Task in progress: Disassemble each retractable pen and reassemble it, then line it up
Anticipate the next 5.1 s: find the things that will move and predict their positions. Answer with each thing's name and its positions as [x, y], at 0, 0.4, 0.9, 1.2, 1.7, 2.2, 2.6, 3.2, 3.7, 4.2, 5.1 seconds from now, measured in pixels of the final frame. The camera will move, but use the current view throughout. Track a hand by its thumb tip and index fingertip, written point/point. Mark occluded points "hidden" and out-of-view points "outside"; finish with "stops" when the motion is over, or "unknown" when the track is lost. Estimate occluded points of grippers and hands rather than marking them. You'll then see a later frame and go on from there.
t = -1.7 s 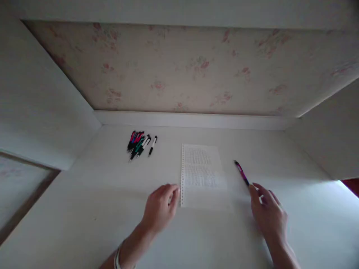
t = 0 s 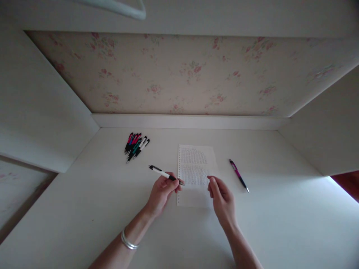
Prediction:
white retractable pen barrel: [163, 173] [167, 183] [168, 194] [167, 193] [167, 187] [167, 184] [164, 182] [165, 182] [165, 181] [161, 183] [174, 195]
silver pen tip cone: [183, 184] [190, 192] hidden hidden hidden [191, 197] [191, 196] [190, 194] [190, 193] [189, 184] [190, 185]
black rubber pen grip: [173, 179] [178, 187] [183, 195] [186, 194] [184, 194] [185, 192] [181, 189] [182, 189] [183, 189] [175, 182] [188, 185]
left hand: [178, 181]/[176, 179] [184, 188]/[180, 190] [189, 197]/[189, 209] [186, 193]/[188, 209] [182, 189]/[179, 204] [181, 185]/[175, 200] [178, 183]/[172, 201] [179, 183]/[172, 201] [179, 183]/[172, 200] [176, 182]/[177, 196] [187, 195]/[189, 194]
right hand: [211, 179]/[206, 178] [194, 182]/[192, 198] [192, 186]/[194, 206] [190, 187]/[193, 208] [188, 195]/[188, 208] [183, 197]/[185, 199] [187, 193]/[187, 200] [187, 194]/[185, 196] [186, 194]/[185, 193] [190, 188]/[187, 186] [197, 185]/[196, 178]

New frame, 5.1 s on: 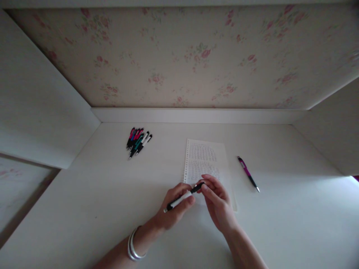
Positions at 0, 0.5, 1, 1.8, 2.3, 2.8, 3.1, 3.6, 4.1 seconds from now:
white retractable pen barrel: [179, 200] [191, 190] [187, 184] [191, 190] [196, 200] [197, 195] stops
black rubber pen grip: [196, 188] [219, 178] [204, 187] [202, 184] stops
black pen front section: hidden [205, 183] [195, 173] [198, 177] [209, 188] [205, 187] [207, 185] stops
left hand: [194, 197]/[195, 195] [190, 190]/[194, 187] [187, 186]/[189, 185] [194, 192]/[193, 188] [202, 204]/[195, 202] [196, 193]/[197, 206] [193, 190]/[194, 205] stops
right hand: [204, 186]/[203, 177] [224, 177]/[225, 172] [204, 182]/[202, 181] [205, 180]/[203, 177] [203, 184]/[204, 185] [212, 182]/[204, 173] [207, 185]/[212, 174] [206, 186]/[211, 177] [207, 185]/[211, 177]

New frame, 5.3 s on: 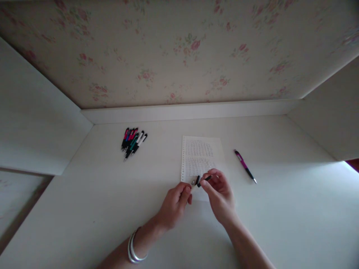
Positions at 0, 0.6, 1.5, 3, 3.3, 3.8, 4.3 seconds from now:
white retractable pen barrel: [192, 190] [193, 190] [188, 195] [188, 188] stops
black pen front section: [205, 180] [205, 178] [204, 180] [197, 185] stops
small pen spring: hidden hidden hidden hidden [198, 178] [207, 177] [203, 178]
left hand: [190, 187]/[192, 197] [190, 187]/[191, 198] [196, 194]/[197, 196] [191, 189]/[191, 197] stops
right hand: [202, 182]/[209, 174] [207, 180]/[211, 171] [206, 182]/[210, 173] [203, 181]/[202, 172] [197, 183]/[200, 175] [208, 174]/[209, 173] [205, 177]/[203, 179]

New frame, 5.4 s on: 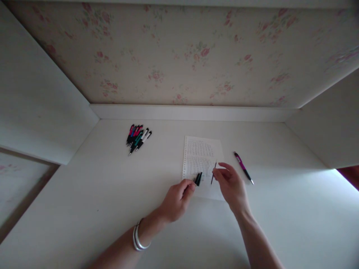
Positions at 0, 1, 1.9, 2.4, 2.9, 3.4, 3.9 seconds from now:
white retractable pen barrel: [189, 187] [190, 191] [188, 176] [187, 175] [186, 178] stops
thin ink refill: [214, 173] [204, 175] stops
left hand: [194, 186]/[196, 189] [198, 191]/[199, 188] [185, 180]/[184, 177] [185, 179]/[187, 175] [186, 180]/[185, 174] [202, 208]/[195, 212] [201, 204]/[195, 208]
right hand: [214, 169]/[216, 165] [204, 178]/[200, 179] [212, 181]/[210, 177] [210, 178]/[207, 174] [224, 173]/[223, 172] [223, 172]/[222, 173] [220, 173]/[219, 175]

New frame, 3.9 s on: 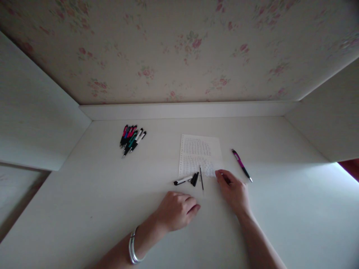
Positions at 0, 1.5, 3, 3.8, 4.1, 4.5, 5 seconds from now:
white retractable pen barrel: [183, 180] [185, 179] [190, 186] [188, 182] stops
thin ink refill: [201, 178] [201, 178] [201, 178] [201, 177] [211, 176] [212, 171] [215, 172]
left hand: [198, 206]/[191, 210] [182, 185]/[184, 175] [186, 189]/[188, 187] [184, 187]/[186, 183] stops
right hand: [218, 172]/[216, 174] [209, 178]/[204, 177] [199, 189]/[197, 189] [204, 180]/[202, 176] [214, 179]/[209, 174] [221, 181]/[210, 169] [209, 177]/[207, 173]

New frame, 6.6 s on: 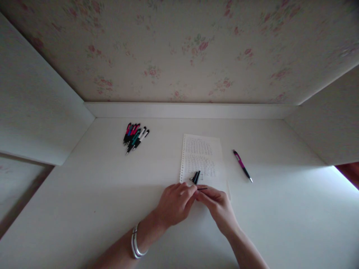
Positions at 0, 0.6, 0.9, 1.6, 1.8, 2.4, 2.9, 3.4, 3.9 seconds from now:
black pen front section: [197, 178] [197, 178] [197, 178] [197, 178] [197, 178] [197, 178] [200, 180] [207, 174] [196, 179]
thin ink refill: [201, 188] [193, 180] [192, 179] [193, 180] [192, 181] [193, 180] [191, 179] [193, 179] hidden
small pen spring: hidden hidden [202, 177] [199, 176] [196, 178] [196, 179] [194, 177] [196, 178] hidden
left hand: [194, 196]/[197, 189] [186, 186]/[188, 184] [186, 186]/[188, 184] [187, 186]/[189, 185] [188, 187]/[190, 185] [187, 187]/[189, 186] [187, 184]/[189, 183] [187, 185]/[188, 183] [188, 187]/[189, 185]
right hand: [194, 191]/[191, 191] [204, 176]/[201, 171] [204, 176]/[203, 176] [203, 177]/[203, 174] [198, 180]/[199, 177] [202, 175]/[202, 167] [201, 180]/[202, 173] [211, 174]/[213, 171] [200, 180]/[201, 177]

